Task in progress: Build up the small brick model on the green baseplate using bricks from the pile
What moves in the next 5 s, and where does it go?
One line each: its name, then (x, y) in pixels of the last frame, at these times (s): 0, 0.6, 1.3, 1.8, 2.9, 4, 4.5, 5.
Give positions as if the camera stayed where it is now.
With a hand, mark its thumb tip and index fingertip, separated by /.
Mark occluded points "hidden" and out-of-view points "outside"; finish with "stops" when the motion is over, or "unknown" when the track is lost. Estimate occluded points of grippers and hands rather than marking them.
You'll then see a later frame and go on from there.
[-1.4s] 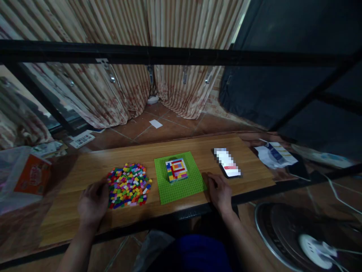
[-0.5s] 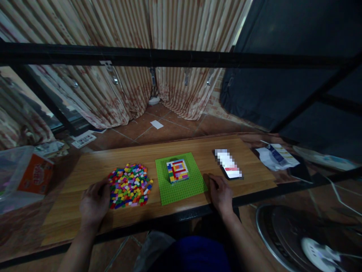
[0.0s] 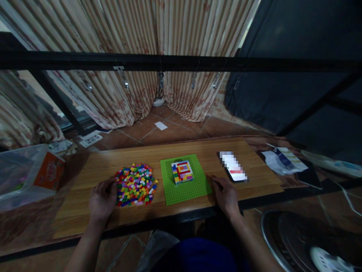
small white brick: hidden (190, 164) (172, 165) (172, 167) (172, 166) hidden hidden hidden
left hand: (115, 184)/(116, 181) (115, 184)/(117, 182) (115, 185)/(118, 182) (115, 185)/(118, 183) (115, 185)/(118, 182) (114, 186)/(118, 182) (115, 185)/(118, 182) (135, 198)/(132, 185)
right hand: (215, 182)/(212, 180) (191, 165)/(189, 164) (173, 163)/(171, 165) (174, 164)/(171, 167) (172, 163)/(169, 163) (132, 180)/(130, 177) (140, 174)/(137, 171) (145, 193)/(139, 190)

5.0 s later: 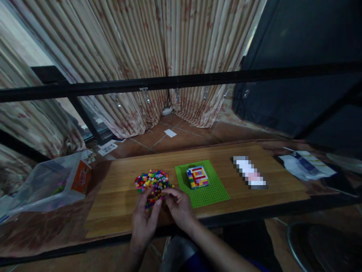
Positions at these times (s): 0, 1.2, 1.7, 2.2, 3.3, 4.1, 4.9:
small lime green brick: hidden hidden hidden hidden (200, 201) (201, 169) (189, 169)
left hand: (157, 201)/(153, 189) (183, 215)/(186, 222) (187, 217)/(187, 219) (186, 217)/(186, 226) (183, 205)/(181, 211) (183, 202)/(185, 206) (184, 199)/(187, 203)
right hand: (165, 196)/(159, 193) (188, 215)/(185, 216) (188, 217)/(186, 218) (188, 219)/(184, 220) (204, 203)/(199, 201) (204, 170)/(201, 171) (192, 168)/(189, 170)

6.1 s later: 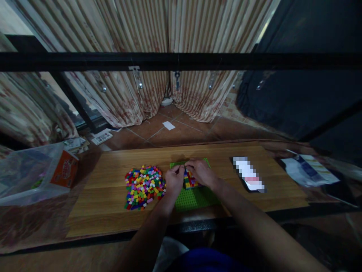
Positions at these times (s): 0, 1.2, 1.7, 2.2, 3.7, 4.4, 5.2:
small magenta brick: hidden (180, 204) (200, 194) (208, 196) (190, 168) stops
left hand: (183, 167)/(186, 169) (172, 189)/(187, 192) (189, 207)/(189, 202) (177, 212)/(180, 208) (168, 206)/(174, 205) stops
right hand: (187, 166)/(185, 171) (184, 205)/(179, 204) (203, 198)/(199, 192) (208, 198)/(206, 190) (192, 168)/(189, 168) (191, 170)/(188, 169) (191, 171)/(189, 170)

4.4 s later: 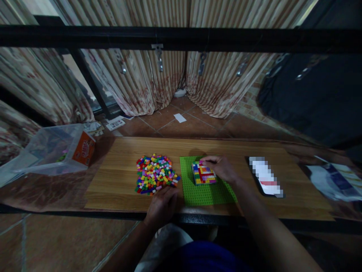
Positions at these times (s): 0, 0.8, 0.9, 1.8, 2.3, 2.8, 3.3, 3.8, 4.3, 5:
left hand: (176, 195)/(180, 196) (176, 195)/(180, 195) (176, 196)/(180, 196) (176, 195)/(181, 196) (183, 206)/(184, 198) (184, 204)/(184, 198) (185, 204)/(185, 198) (192, 203)/(188, 197) (188, 205)/(189, 200) (187, 204)/(188, 202)
right hand: (202, 163)/(199, 162) (202, 165)/(199, 164) (202, 165)/(199, 164) (202, 165)/(198, 165) (199, 160)/(196, 165) (198, 158)/(196, 166) (194, 160)/(195, 167) (197, 157)/(198, 165) (180, 179)/(175, 182) (177, 178)/(173, 180)

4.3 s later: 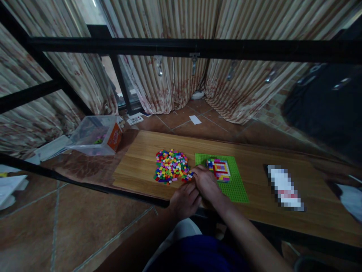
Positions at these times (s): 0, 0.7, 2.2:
small pale brick: (190, 175) (189, 175) (220, 159)
right hand: (195, 174)/(189, 176) (192, 172)/(188, 174) (223, 160)/(218, 160)

